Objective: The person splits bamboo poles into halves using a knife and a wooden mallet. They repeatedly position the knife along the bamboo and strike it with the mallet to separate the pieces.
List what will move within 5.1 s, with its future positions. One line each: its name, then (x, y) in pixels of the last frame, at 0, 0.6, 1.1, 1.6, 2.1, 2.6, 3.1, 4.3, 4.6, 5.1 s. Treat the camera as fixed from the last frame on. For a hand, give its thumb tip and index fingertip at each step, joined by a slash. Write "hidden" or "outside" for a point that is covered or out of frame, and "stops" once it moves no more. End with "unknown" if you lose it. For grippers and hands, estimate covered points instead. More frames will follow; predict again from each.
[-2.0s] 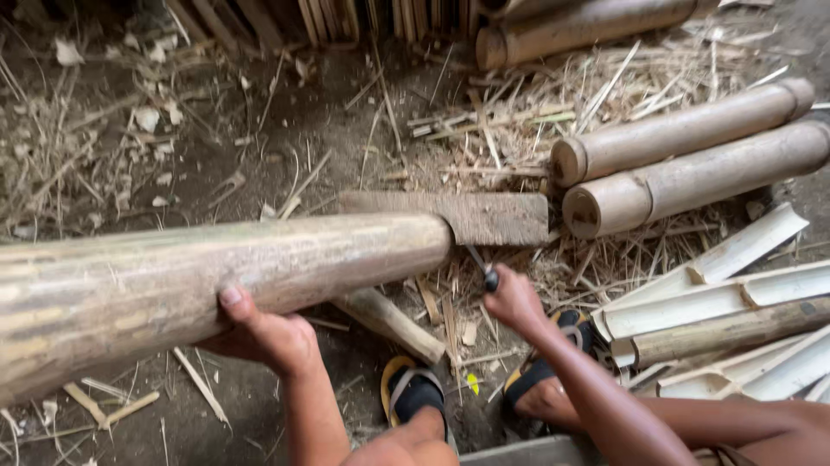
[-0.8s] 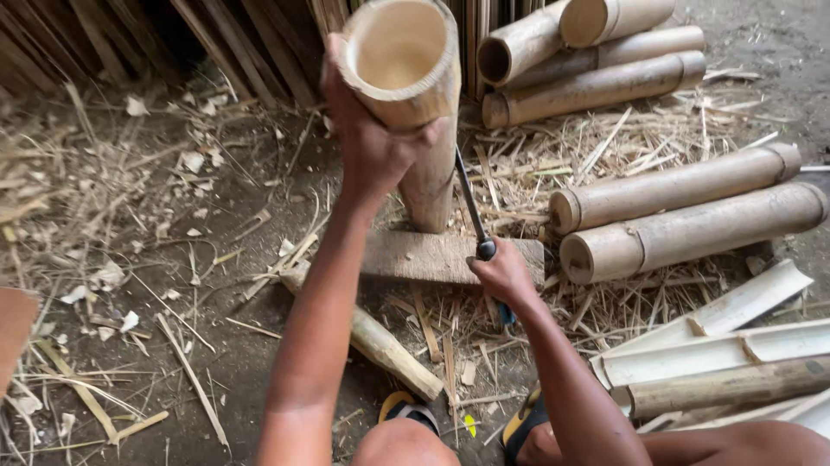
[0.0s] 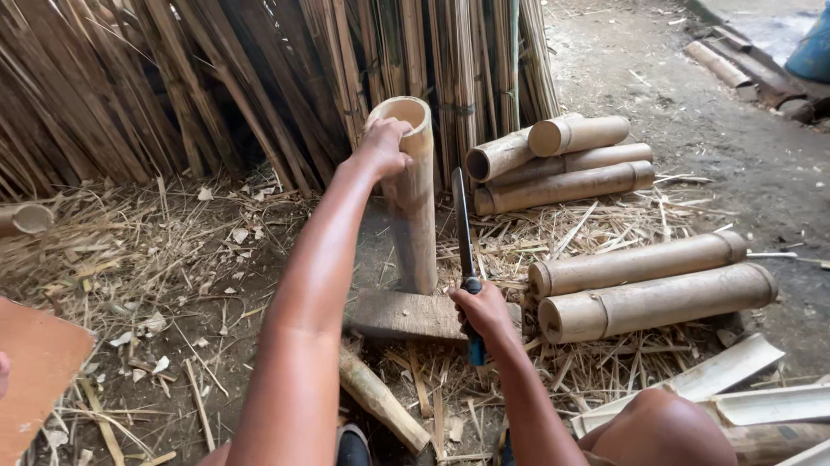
scraped bamboo tube: (410, 201) (408, 208) (365, 213) stops
long knife with black and blue handle: (466, 252) (485, 279) (417, 238) (349, 292) (277, 243) (404, 217) (403, 216) (405, 216) (397, 236) (384, 222)
frayed wooden club mallet: (373, 395) (373, 395) (373, 395) (353, 377) (377, 277) (464, 159) (443, 175) (543, 73) (408, 153) (506, 81)
left hand: (410, 163)/(412, 138) (409, 169)/(404, 137) (400, 296)/(426, 306) (383, 338)/(379, 341) (341, 306)/(327, 303) (430, 285)/(413, 271) (436, 276)/(436, 281) (445, 275)/(438, 281) (428, 283)/(426, 276) (389, 285)/(385, 290)
right hand: (450, 295)/(460, 302) (473, 320)/(487, 328) (410, 305)/(411, 303) (389, 438)/(403, 438) (426, 346)/(440, 313) (475, 252)/(499, 199) (462, 254)/(484, 210) (501, 112)/(562, 54) (484, 231)/(493, 182) (457, 211)/(478, 156)

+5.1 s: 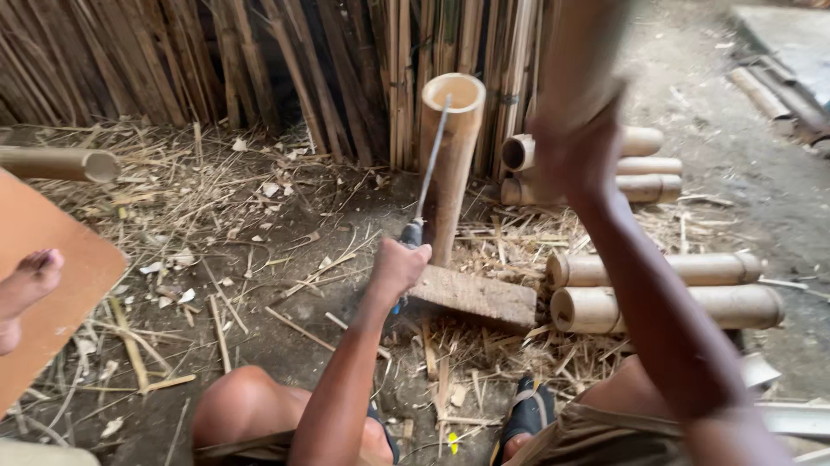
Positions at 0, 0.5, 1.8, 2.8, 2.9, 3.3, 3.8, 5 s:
long knife with black and blue handle: (423, 197) (409, 214) (413, 266) (421, 267) (413, 287) (396, 258) (379, 259) (382, 252)
frayed wooden club mallet: (580, 65) (535, 72) (487, 119) (445, 223) (435, 250) (504, 127) (426, 229) (435, 259)
left hand: (419, 257)/(414, 262) (407, 265)/(400, 278) (409, 310)/(398, 317) (412, 305)/(409, 308) (414, 300)/(412, 306) (381, 300)/(381, 300) (352, 293)/(346, 294) (366, 258)/(355, 253)
right hand: (500, 190)/(528, 140) (498, 135)/(554, 87) (467, 181)/(503, 143) (473, 285)/(479, 254) (472, 295)/(479, 265) (473, 171)/(494, 145) (442, 291)/(458, 266) (447, 298)/(472, 308)

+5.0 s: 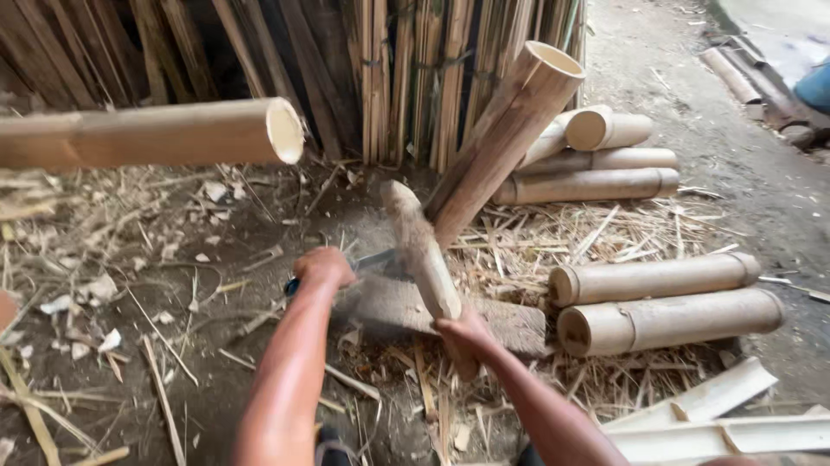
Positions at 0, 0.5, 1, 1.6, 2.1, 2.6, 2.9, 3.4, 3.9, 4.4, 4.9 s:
scraped bamboo tube: (499, 145) (499, 145) (499, 145) (499, 145) (499, 145) (499, 145) (499, 145) (499, 145) (509, 233) (580, 147) (512, 212)
long knife with black and blue handle: (366, 261) (372, 257) (362, 259) (331, 275) (344, 253) (390, 269) (390, 268) (491, 263) (485, 257) (448, 161) (402, 216)
frayed wooden club mallet: (428, 269) (676, 138) (592, 135) (445, 202) (415, 330) (419, 398) (453, 409) stops
left hand: (346, 270)/(332, 262) (342, 272)/(332, 264) (334, 274)/(322, 264) (311, 280)/(291, 283) (318, 293)/(311, 303) (372, 312)/(364, 321) (370, 314)/(365, 325) (468, 303)/(456, 307) (472, 300)/(463, 307) (443, 237)/(424, 247) (410, 318)/(396, 326)
right hand: (444, 320)/(471, 328) (487, 246)/(518, 214) (529, 230)/(532, 214) (452, 288)/(467, 260) (471, 379)/(473, 358) (475, 404)/(477, 386) (503, 315)/(504, 318) (576, 226)/(581, 225) (612, 216)/(615, 217) (615, 104)/(636, 97) (538, 180)/(532, 146)

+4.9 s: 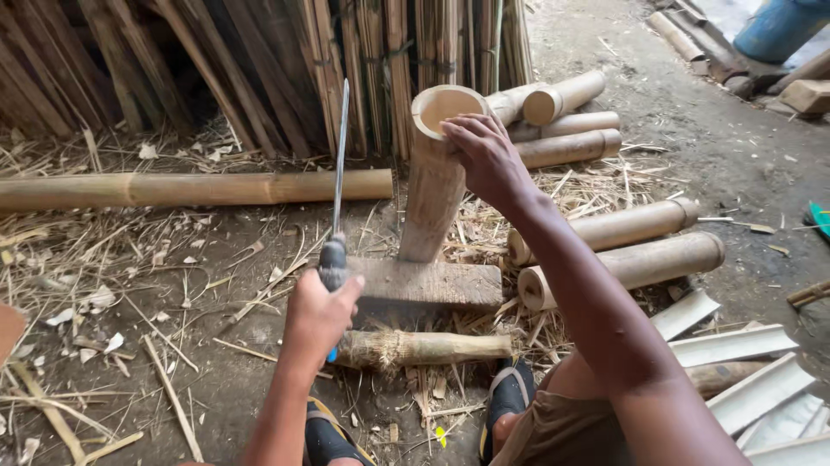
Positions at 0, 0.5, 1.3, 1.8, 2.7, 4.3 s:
scraped bamboo tube: (436, 181) (434, 179) (415, 178) (418, 182) (413, 172) (413, 172)
long knife with black and blue handle: (338, 194) (406, 241) (437, 239) (435, 237) (418, 224) (399, 203)
frayed wooden club mallet: (418, 348) (418, 348) (418, 348) (418, 348) (375, 352) hidden
left hand: (356, 279)/(347, 289) (405, 340)/(389, 325) (435, 334)/(421, 323) (438, 330)/(422, 318) (444, 313)/(427, 307) (424, 282)/(417, 288)
right hand: (453, 151)/(441, 123) (457, 162)/(452, 112) (469, 156)/(448, 118) (465, 157)/(447, 117) (419, 351)/(424, 323) unknown

